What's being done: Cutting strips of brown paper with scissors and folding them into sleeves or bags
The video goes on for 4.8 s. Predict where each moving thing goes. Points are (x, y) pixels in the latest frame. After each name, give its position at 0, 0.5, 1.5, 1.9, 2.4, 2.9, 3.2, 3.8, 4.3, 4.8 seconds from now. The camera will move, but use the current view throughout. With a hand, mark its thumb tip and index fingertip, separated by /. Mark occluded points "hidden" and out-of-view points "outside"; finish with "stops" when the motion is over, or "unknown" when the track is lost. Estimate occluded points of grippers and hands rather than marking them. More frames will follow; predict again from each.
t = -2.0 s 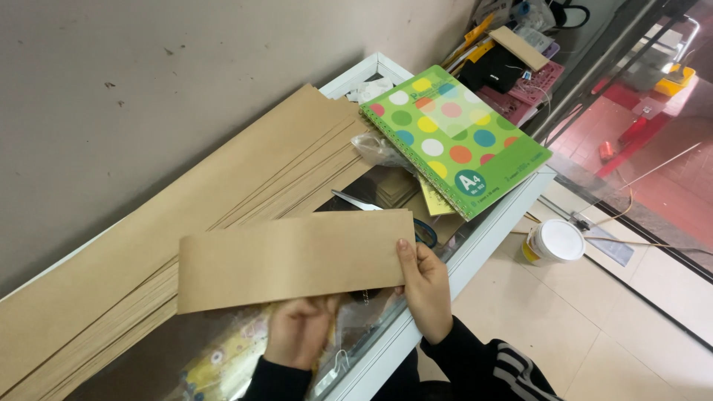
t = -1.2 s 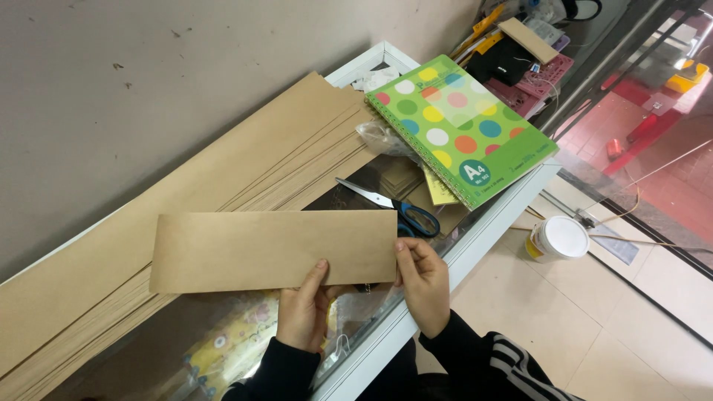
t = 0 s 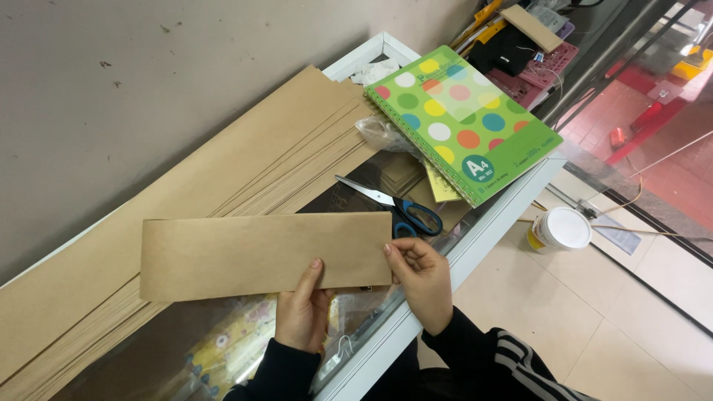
brown paper strip: (266, 255) (273, 254) (275, 252) (274, 253) (300, 246) (392, 237) (424, 250) (412, 251) (411, 249) (421, 248)
left hand: (317, 262)/(309, 242) (322, 265)/(312, 246) (324, 266)/(313, 245) (324, 266)/(314, 245) (286, 254)/(291, 237) (261, 250)/(262, 242) (298, 269)/(294, 239) (270, 251)/(289, 258) (270, 251)/(276, 246) (278, 249)/(291, 248)
right hand: (387, 248)/(384, 248) (399, 240)/(389, 233) (396, 241)/(388, 239) (395, 241)/(388, 241) (418, 237)/(414, 234) (515, 215)/(512, 215) (545, 210)/(542, 211) (532, 207)/(532, 206) (529, 208)/(529, 206) (541, 206)/(542, 204)

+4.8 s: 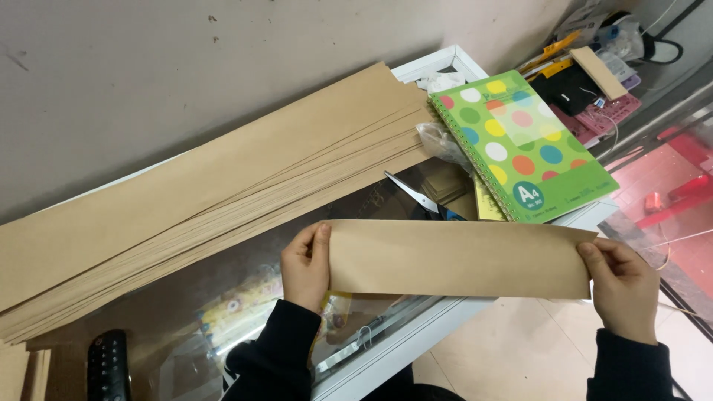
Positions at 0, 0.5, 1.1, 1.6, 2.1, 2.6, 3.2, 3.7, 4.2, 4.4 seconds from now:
brown paper strip: (459, 258) (402, 168) (401, 182) (395, 152) (368, 166) (371, 174) (378, 178) (315, 175) (301, 212) (284, 209)
left hand: (324, 228)/(334, 229) (289, 227)/(301, 230) (347, 232)/(340, 244) (331, 227)/(327, 231) (316, 226)/(314, 237) (311, 227)/(308, 236) (302, 225)/(299, 226) (386, 276)/(384, 257) (331, 240)/(335, 220) (298, 224)/(317, 229)
right hand: (586, 245)/(587, 244) (485, 226)/(454, 209) (358, 259)/(355, 275) (381, 250)/(380, 253) (367, 255)/(365, 264) (382, 245)/(369, 251) (442, 151)/(431, 145) (352, 208)/(342, 197) (416, 146)/(406, 154) (453, 142)/(443, 160)

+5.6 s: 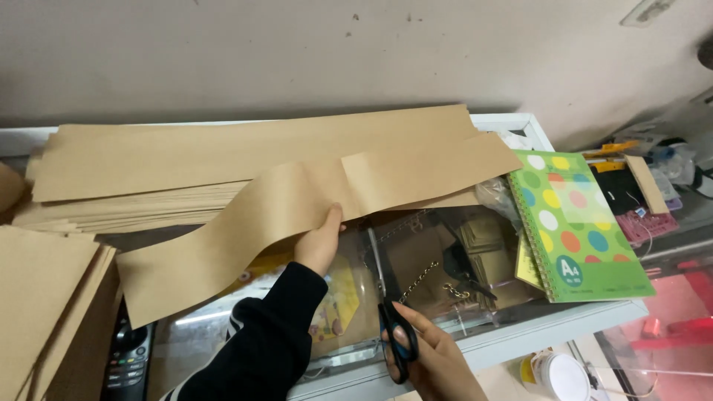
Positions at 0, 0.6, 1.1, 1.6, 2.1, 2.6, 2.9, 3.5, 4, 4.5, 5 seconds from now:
brown paper strip: (317, 195) (304, 194) stops
scissors with black and blue handles: (383, 295) (368, 249) (366, 236) (366, 238) (368, 239) (365, 242) (363, 243) (364, 247) (365, 248) (369, 240) (368, 238)
left hand: (338, 206)/(351, 233) (332, 206)/(342, 230) (334, 202)/(335, 219) (335, 202)/(335, 223) (336, 204)/(341, 224) (336, 205)/(337, 224) (336, 206)/(341, 227) (337, 207)/(340, 224) (337, 208)/(339, 223) (341, 210)/(339, 232) (342, 211)/(342, 239)
right hand: (400, 330)/(392, 307) (389, 272)/(371, 269) (386, 259)/(370, 258) (385, 261)/(370, 260) (386, 263)/(370, 262) (379, 267)/(369, 270) (376, 272)/(364, 261) (374, 279)/(367, 258) (373, 282)/(368, 257) (381, 267)/(378, 271) (378, 268)/(373, 262)

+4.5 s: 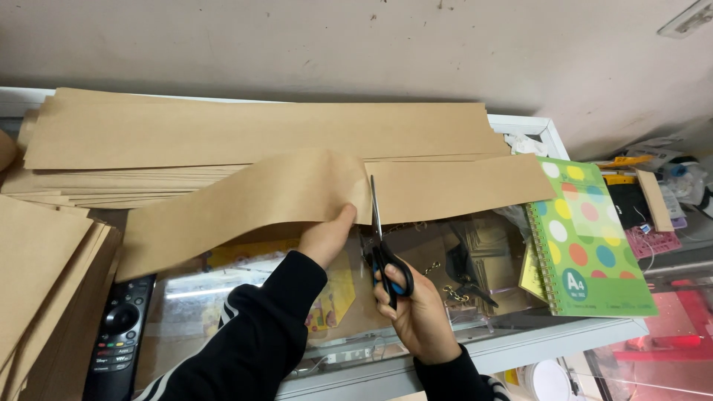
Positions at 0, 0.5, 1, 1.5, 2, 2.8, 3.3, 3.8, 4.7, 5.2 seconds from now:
brown paper strip: (312, 186) (310, 186) (307, 186) (303, 186) (289, 190) (262, 198) (306, 208) (395, 272) (389, 296) (425, 246)
scissors with black and blue handles: (379, 239) (378, 237) (379, 237) (379, 237) (378, 229) (381, 230) (467, 236) (528, 251) stops
left hand: (352, 205)/(346, 227) (353, 206)/(349, 234) (352, 208)/(349, 236) (352, 207)/(350, 236) (354, 208)/(350, 241) (354, 209)/(350, 244) (383, 245)/(374, 250) (416, 328)/(426, 339) (357, 213)/(389, 213) (400, 242)/(413, 236)
right hand: (389, 268)/(385, 272) (385, 269)/(380, 261) (386, 268)/(384, 269) (386, 271)/(378, 256) (386, 259)/(384, 263) (387, 257)/(384, 247) (462, 272)/(466, 241) (442, 279)/(442, 256) (433, 306)/(434, 308) (437, 276)/(440, 272)

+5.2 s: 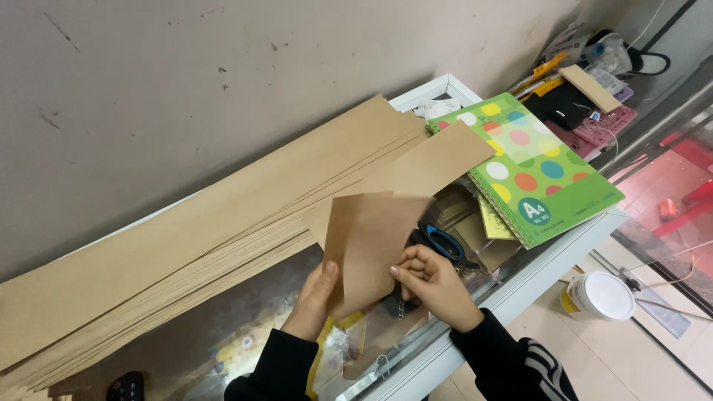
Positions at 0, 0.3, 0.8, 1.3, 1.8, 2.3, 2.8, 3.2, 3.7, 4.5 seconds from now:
brown paper strip: (368, 251) (350, 250) (384, 289) (389, 304) (390, 305) (390, 305) (398, 298) (388, 255) (372, 273) (400, 335)
left hand: (333, 263)/(357, 247) (354, 272)/(350, 257) (364, 298)/(372, 275) (370, 284)/(380, 281) (373, 289)/(382, 279) (374, 288)/(383, 280) (382, 307)/(383, 301) (336, 254)/(335, 253) (313, 248)/(315, 248) (368, 276)/(370, 271)
right hand: (393, 271)/(394, 266) (386, 276)/(392, 263) (424, 247)/(414, 232) (412, 255)/(412, 258) (412, 255)/(411, 255) (414, 252)/(413, 256) (423, 244)/(422, 248) (447, 231)/(446, 231) (439, 234)/(435, 235) (385, 265)/(380, 260)

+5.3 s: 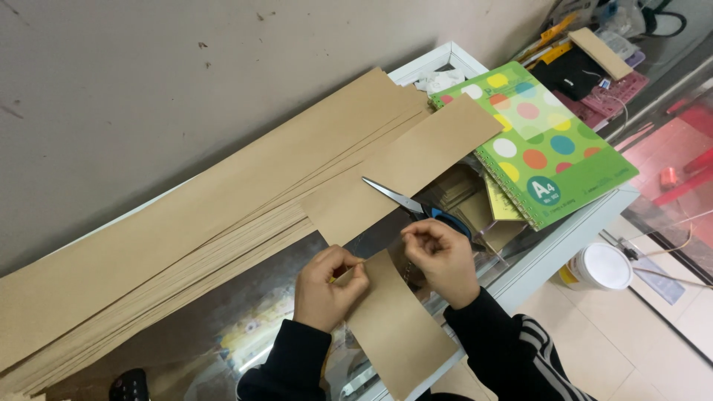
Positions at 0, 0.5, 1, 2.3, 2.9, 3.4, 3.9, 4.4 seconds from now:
brown paper strip: (394, 324) (396, 335) (398, 310) (334, 231) (399, 233) (353, 223) (328, 215) (312, 215)
scissors with black and blue handles: (420, 208) (420, 208) (420, 208) (420, 208) (420, 208) (420, 208) (420, 208) (396, 258)
left hand: (359, 268)/(360, 273) (361, 268)/(363, 270) (343, 261)/(348, 261) (274, 240)/(273, 237) (379, 282)/(342, 222) (358, 289)/(365, 249) (309, 235)/(316, 238) (306, 235)/(315, 237)
right hand: (403, 241)/(397, 239) (377, 263)/(373, 262) (398, 239)/(395, 243) (398, 242)/(395, 248) (441, 226)/(409, 212) (431, 185)/(407, 182) (439, 226)/(437, 206) (429, 266)/(427, 240)

